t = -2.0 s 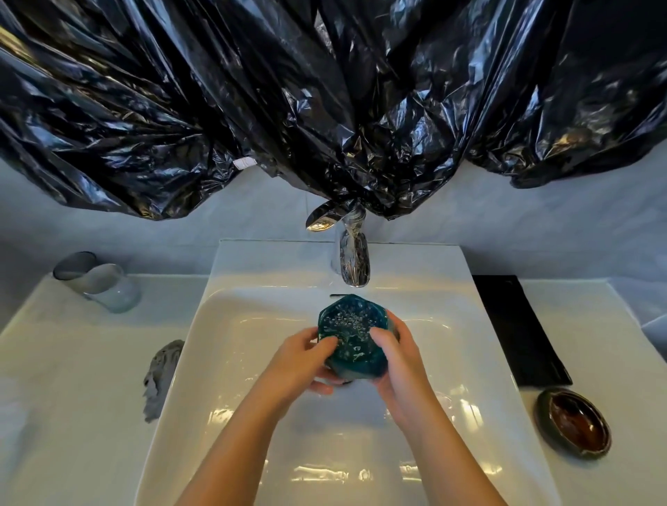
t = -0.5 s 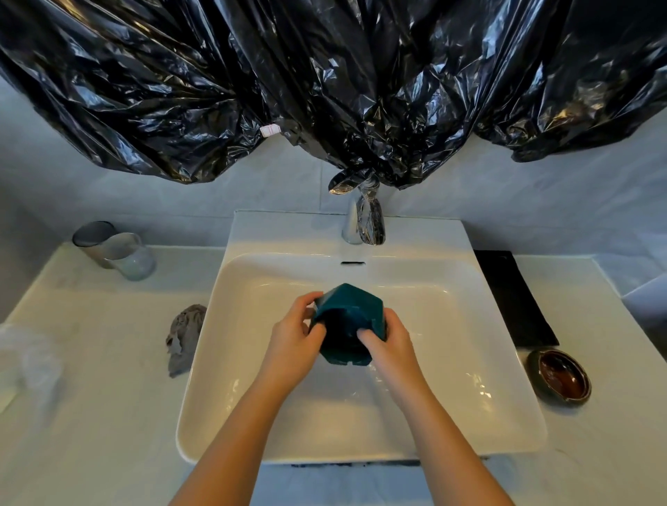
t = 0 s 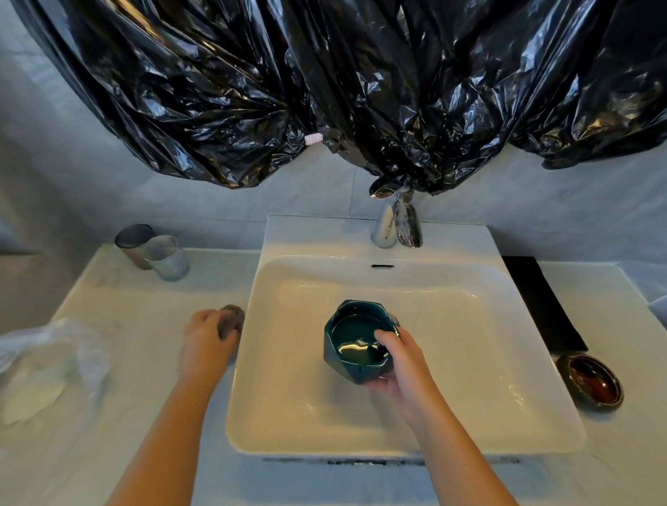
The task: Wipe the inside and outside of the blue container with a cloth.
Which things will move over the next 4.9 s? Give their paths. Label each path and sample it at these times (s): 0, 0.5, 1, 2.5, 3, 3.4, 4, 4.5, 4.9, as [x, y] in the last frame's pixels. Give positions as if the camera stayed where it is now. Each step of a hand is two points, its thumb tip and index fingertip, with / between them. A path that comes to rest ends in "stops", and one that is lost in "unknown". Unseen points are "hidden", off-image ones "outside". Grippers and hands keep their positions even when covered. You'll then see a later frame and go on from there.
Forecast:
teal faceted ceramic container: [361, 341] [367, 337] [404, 340] [406, 311] [402, 302] [403, 299] [401, 304] [404, 307] [407, 302]
grey cloth: [229, 322] [230, 302] [388, 314] [392, 314] [393, 311] [392, 307] [385, 309] stops
left hand: [235, 329]/[230, 322] [228, 321]/[223, 295] [367, 343]/[387, 303] [413, 329]/[413, 300] [410, 326]/[408, 293] [411, 321]/[407, 291] [407, 319]/[404, 298] [410, 322]/[407, 300] [411, 315]/[406, 295]
right hand: [371, 334]/[370, 323] [378, 332]/[380, 321] [408, 306]/[411, 305] [410, 291]/[386, 286] [412, 279]/[380, 288] [417, 279]/[384, 288] [402, 295]/[391, 276] [414, 282]/[392, 278] [415, 286]/[400, 266]

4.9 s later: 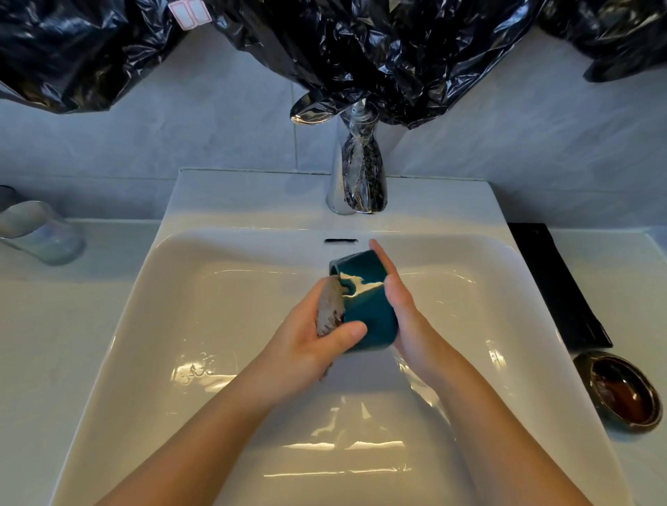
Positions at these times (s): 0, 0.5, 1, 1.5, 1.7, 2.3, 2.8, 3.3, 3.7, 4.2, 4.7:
teal faceted ceramic container: [366, 298] [364, 298] [357, 304] [354, 305] [356, 305] [383, 296] [371, 297] [364, 300] [360, 301] [391, 284] [392, 275]
grey cloth: [329, 308] [331, 306] [317, 310] [325, 307] [320, 314] [366, 285] [349, 291] [337, 297] [334, 299] [370, 292] [273, 292]
left hand: [370, 320]/[366, 287] [367, 312]/[369, 286] [350, 301]/[361, 287] [361, 307]/[359, 286] [346, 282]/[363, 280] [356, 300]/[374, 273] [349, 295]/[342, 296] [335, 278]/[348, 304] [346, 274]/[339, 273] [362, 302]/[383, 294] [249, 262]/[281, 256]
right hand: [375, 276]/[360, 241] [371, 283]/[346, 264] [359, 313]/[353, 256] [362, 290]/[352, 254] [357, 307]/[354, 254] [393, 273]/[362, 247] [378, 291]/[372, 243] [371, 291]/[363, 245] [363, 291]/[357, 246] [418, 265]/[365, 254] [431, 257]/[384, 242]

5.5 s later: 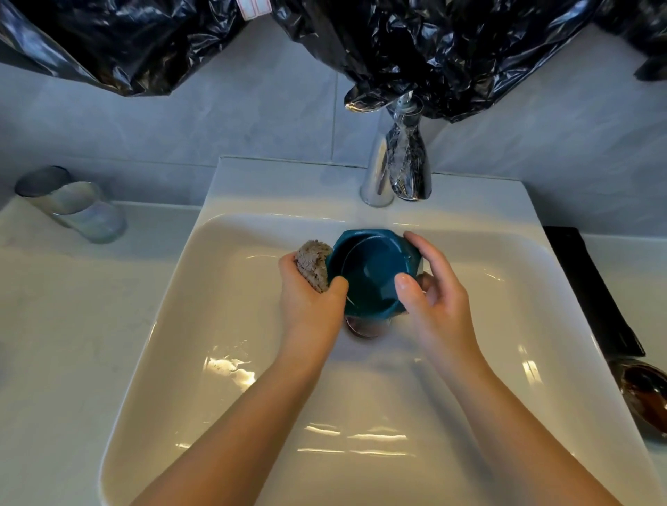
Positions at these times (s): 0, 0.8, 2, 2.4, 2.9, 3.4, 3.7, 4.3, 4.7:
teal faceted ceramic container: [373, 273] [359, 268] [349, 308] [352, 281] [353, 289] [352, 321] [355, 285] [360, 326] [366, 303]
grey cloth: [313, 265] [300, 250] [330, 262] [299, 248] [306, 251] [354, 284] [301, 249] [363, 289] [326, 262]
left hand: [342, 274]/[313, 247] [330, 256]/[307, 233] [325, 280]/[337, 237] [315, 263]/[302, 226] [317, 268]/[312, 232] [337, 295]/[365, 258] [318, 269]/[312, 232] [356, 301]/[374, 266] [335, 278]/[336, 243]
right hand: [400, 279]/[404, 234] [373, 293]/[374, 264] [362, 323]/[355, 286] [369, 304]/[366, 266] [369, 306]/[370, 254] [352, 333]/[353, 295] [370, 309]/[369, 270] [355, 324]/[356, 299] [371, 312]/[371, 276]

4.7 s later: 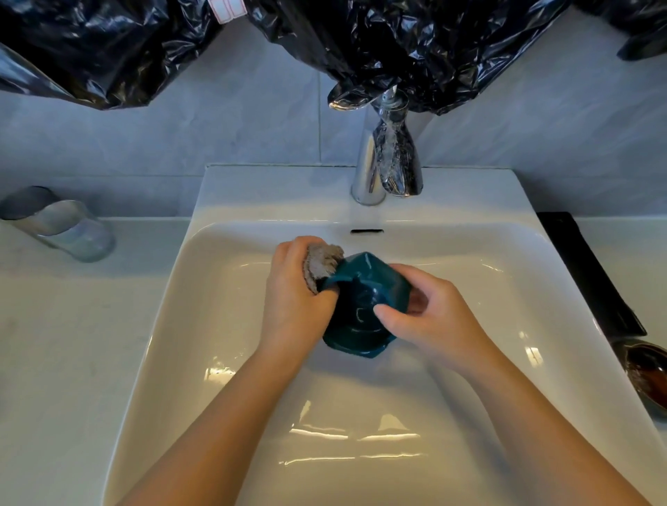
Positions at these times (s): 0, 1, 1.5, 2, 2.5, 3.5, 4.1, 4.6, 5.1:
teal faceted ceramic container: [365, 304] [364, 284] [356, 275] [368, 271] [390, 278] [398, 280] [423, 258] [420, 269] [390, 295]
grey cloth: [322, 265] [300, 244] [299, 254] [335, 263] [324, 251] [366, 273] [324, 247] [341, 265] [331, 268]
left hand: [332, 280]/[331, 245] [337, 260]/[308, 222] [337, 259]/[318, 240] [383, 294]/[339, 236] [334, 252]/[335, 220] [345, 300]/[382, 271] [321, 270]/[334, 228] [331, 283]/[355, 239] [329, 266]/[353, 242]
right hand: [371, 313]/[368, 276] [390, 306]/[377, 261] [396, 275]/[405, 228] [392, 269]/[370, 256] [415, 270]/[362, 256] [393, 275]/[383, 247] [465, 247]/[393, 236] [446, 249]/[370, 253] [425, 271]/[363, 276]

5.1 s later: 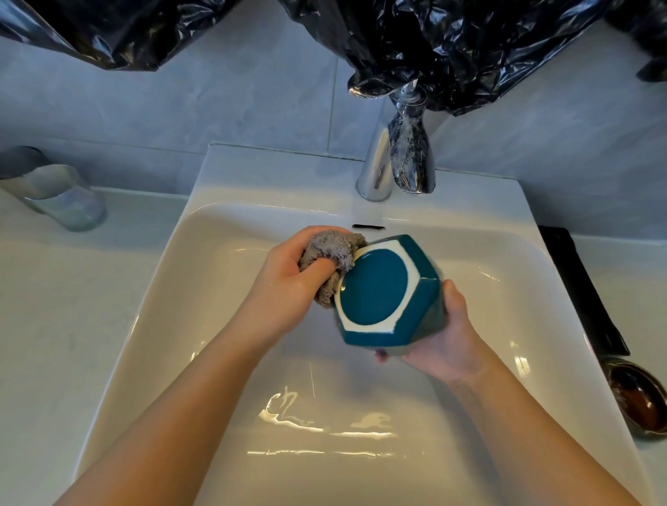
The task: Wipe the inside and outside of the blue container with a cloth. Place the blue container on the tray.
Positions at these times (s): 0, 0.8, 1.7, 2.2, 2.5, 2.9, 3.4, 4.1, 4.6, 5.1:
teal faceted ceramic container: [390, 293] [387, 286] [379, 287] [409, 271] [386, 286] [355, 313] [328, 312] [435, 331] [657, 292] [609, 255]
grey cloth: [331, 261] [341, 264] [345, 267] [357, 274] [298, 242] [70, 281] [132, 317] [113, 329] stops
left hand: [329, 258]/[357, 236] [331, 270]/[351, 234] [331, 275]/[358, 240] [334, 295]/[374, 268] [288, 257]/[313, 220] [76, 294]/[97, 283] [152, 333]/[146, 292] [421, 316]/[404, 301] [636, 276]/[612, 285] [587, 238]/[568, 244]
right hand: [429, 272]/[363, 271] [407, 273]/[359, 263] [382, 278]/[357, 259] [429, 262]/[376, 251] [421, 273]/[361, 265] [391, 319]/[337, 290] [345, 305]/[320, 289] [400, 364]/[427, 259] outside/[647, 279] [637, 258]/[618, 254]

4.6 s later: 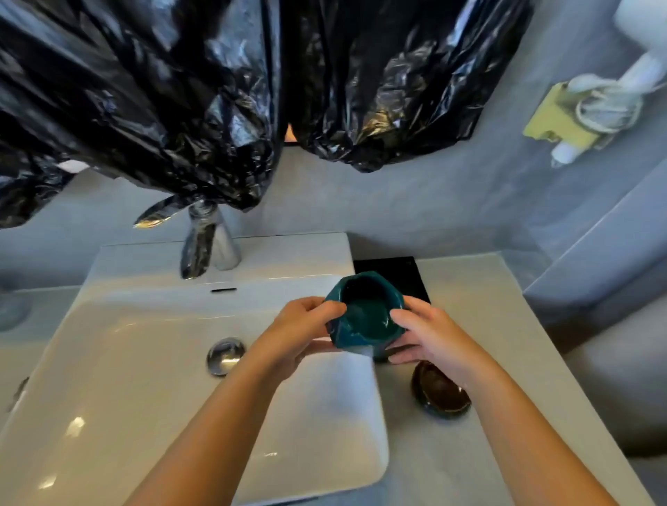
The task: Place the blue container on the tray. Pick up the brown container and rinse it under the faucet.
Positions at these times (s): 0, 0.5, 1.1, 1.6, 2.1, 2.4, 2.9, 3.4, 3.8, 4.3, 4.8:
teal faceted ceramic container: [366, 312] [415, 277] [398, 273] stops
round brown ceramic container: [442, 389] [442, 389] [442, 389] [442, 389] [442, 389] [443, 386] [439, 366] [223, 352] [205, 321] [202, 314] [204, 315]
chrome faucet lever: [164, 211] [164, 211] [164, 211] [164, 211] [164, 211] [164, 211] [164, 211] [164, 211] [178, 210] [178, 201] [180, 199]
left hand: [342, 306]/[345, 312] [394, 268]/[392, 273] [377, 271]/[367, 272] [377, 269]/[366, 271] [416, 336]/[408, 326] [427, 383]/[416, 366] [412, 359]/[404, 342] [128, 308]/[138, 290] [117, 247]/[143, 232] [118, 231]/[141, 214] [123, 219]/[133, 197]
right hand: [389, 313]/[378, 301] [433, 277]/[427, 274] [415, 274]/[415, 271] [413, 270]/[412, 270] [452, 354]/[452, 341] [461, 390]/[455, 370] [455, 366]/[455, 343] [248, 349]/[243, 339] [224, 318]/[227, 309] stops

